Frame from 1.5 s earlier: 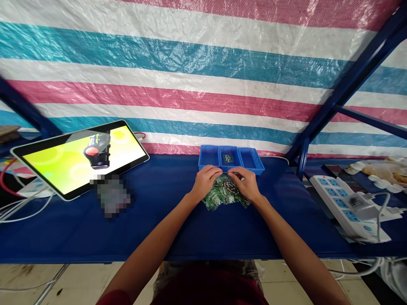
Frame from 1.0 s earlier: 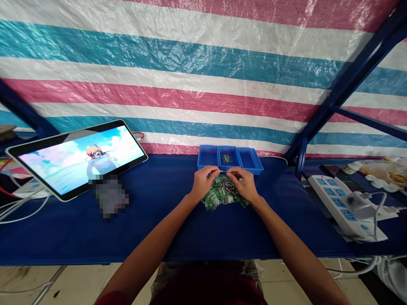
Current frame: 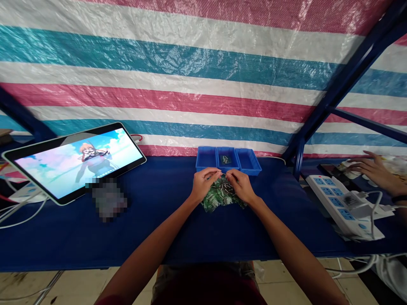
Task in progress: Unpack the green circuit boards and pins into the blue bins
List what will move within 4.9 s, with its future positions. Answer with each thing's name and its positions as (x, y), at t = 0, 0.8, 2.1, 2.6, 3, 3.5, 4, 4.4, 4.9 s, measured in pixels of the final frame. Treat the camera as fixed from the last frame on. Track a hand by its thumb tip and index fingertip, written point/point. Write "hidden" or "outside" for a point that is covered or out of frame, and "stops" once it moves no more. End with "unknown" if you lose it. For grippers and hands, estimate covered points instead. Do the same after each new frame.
left hand: (220, 174)/(221, 173) (221, 184)/(221, 178) (214, 182)/(217, 185) (212, 181)/(215, 184) (214, 176)/(216, 180) (221, 174)/(221, 174) (221, 172)/(220, 173) (223, 170)/(223, 170) (221, 172)/(220, 173)
right hand: (228, 174)/(225, 180) (229, 173)/(224, 175) (228, 173)/(224, 175) (227, 174)/(223, 176) (223, 177)/(221, 177) (227, 173)/(225, 175) (227, 173)/(226, 176) (228, 172)/(225, 175) (233, 169)/(229, 171)

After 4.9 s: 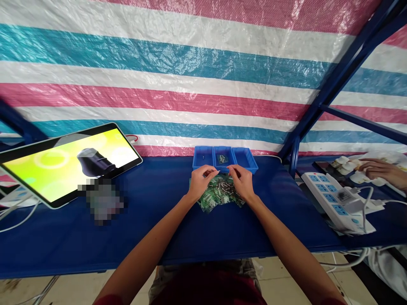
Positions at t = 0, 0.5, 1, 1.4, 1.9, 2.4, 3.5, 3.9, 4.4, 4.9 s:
left hand: (218, 171)/(217, 173) (216, 172)/(217, 171) (216, 171)/(215, 175) (214, 169)/(218, 169) (212, 168)/(214, 170) (210, 184)/(206, 184) (220, 174)/(220, 176) (218, 172)/(217, 171) (213, 168)/(215, 168) (218, 172)/(215, 175)
right hand: (230, 168)/(225, 170) (224, 173)/(221, 176) (223, 174)/(221, 177) (225, 171)/(221, 174) (227, 170)/(223, 173) (224, 172)/(221, 176) (222, 175)/(220, 176) (224, 173)/(222, 177) (226, 172)/(221, 175) (223, 174)/(220, 175)

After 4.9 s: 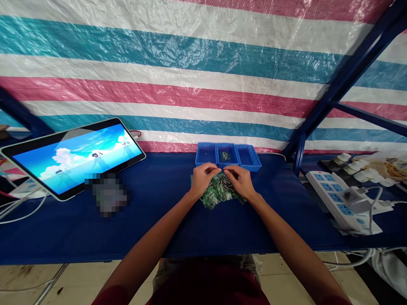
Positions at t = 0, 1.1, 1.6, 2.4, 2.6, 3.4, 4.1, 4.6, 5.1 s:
small bag with green circuit board: hidden hidden hidden hidden hidden hidden hidden (214, 170) (222, 164)
small metal pin: (222, 169) (218, 165) (221, 170) (217, 163) (211, 148) (206, 153) stops
left hand: (221, 169)/(217, 172) (218, 167)/(218, 165) (217, 167)/(219, 167) (214, 164)/(216, 161) (208, 152)/(211, 149) (209, 182)/(211, 181) (208, 175)/(211, 172) (208, 166)/(209, 167) (218, 166)/(216, 165)

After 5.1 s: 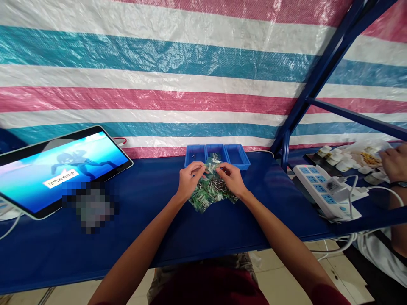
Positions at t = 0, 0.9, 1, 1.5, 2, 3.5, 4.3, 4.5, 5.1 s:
right hand: (217, 169)/(216, 171) (218, 171)/(213, 170) (217, 170)/(214, 170) (218, 173)/(210, 170) (221, 168)/(214, 163) (223, 168)/(214, 162) (219, 171)/(213, 169) stops

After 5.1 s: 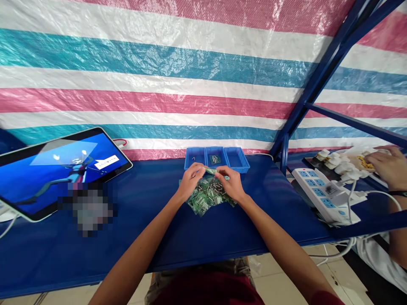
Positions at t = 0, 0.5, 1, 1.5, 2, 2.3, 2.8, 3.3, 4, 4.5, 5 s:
small bag with green circuit board: (211, 171) (217, 165) (216, 159) stops
small clear plastic bag: hidden hidden hidden (204, 168) (211, 173) (210, 174) (213, 175) (212, 174) (234, 164) (235, 160) (235, 160)
left hand: (206, 169)/(207, 174) (194, 165)/(196, 176) (198, 179)/(199, 177) (200, 168)/(202, 168) (208, 171)/(207, 173) (208, 172)/(208, 168) (210, 174)/(208, 171) (210, 175)/(209, 175) (205, 176)/(206, 177) (209, 192)/(209, 189) (206, 188)/(209, 189)
right hand: (217, 174)/(214, 174) (223, 165)/(221, 162) (224, 166)/(221, 168) (217, 171)/(215, 166) (217, 173)/(214, 166) (216, 175)/(213, 174) (219, 173)/(214, 173) (215, 175)/(215, 175) (230, 164)/(230, 159) (223, 170)/(220, 169) (222, 171)/(218, 171)

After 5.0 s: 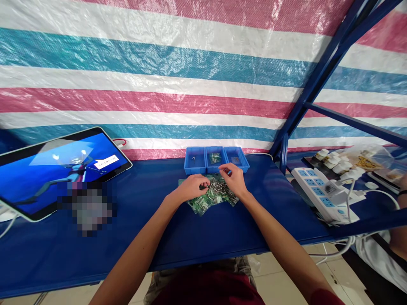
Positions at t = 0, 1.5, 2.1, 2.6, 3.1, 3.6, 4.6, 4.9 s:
small metal pin: (209, 186) (209, 174) (207, 173) (211, 173) (204, 170) (196, 161) hidden hidden
left hand: (206, 187)/(209, 188) (206, 174)/(206, 174) (206, 171)/(204, 180) (208, 174)/(208, 175) (204, 170)/(196, 183) (199, 166)/(198, 162) (196, 186)/(198, 189) (200, 176)/(202, 179)
right hand: (222, 171)/(218, 170) (214, 173)/(214, 176) (213, 175)/(212, 177) (215, 173)/(213, 177) (214, 174)/(213, 180) (214, 174)/(213, 180) (212, 175)/(211, 181) (212, 176)/(209, 175)

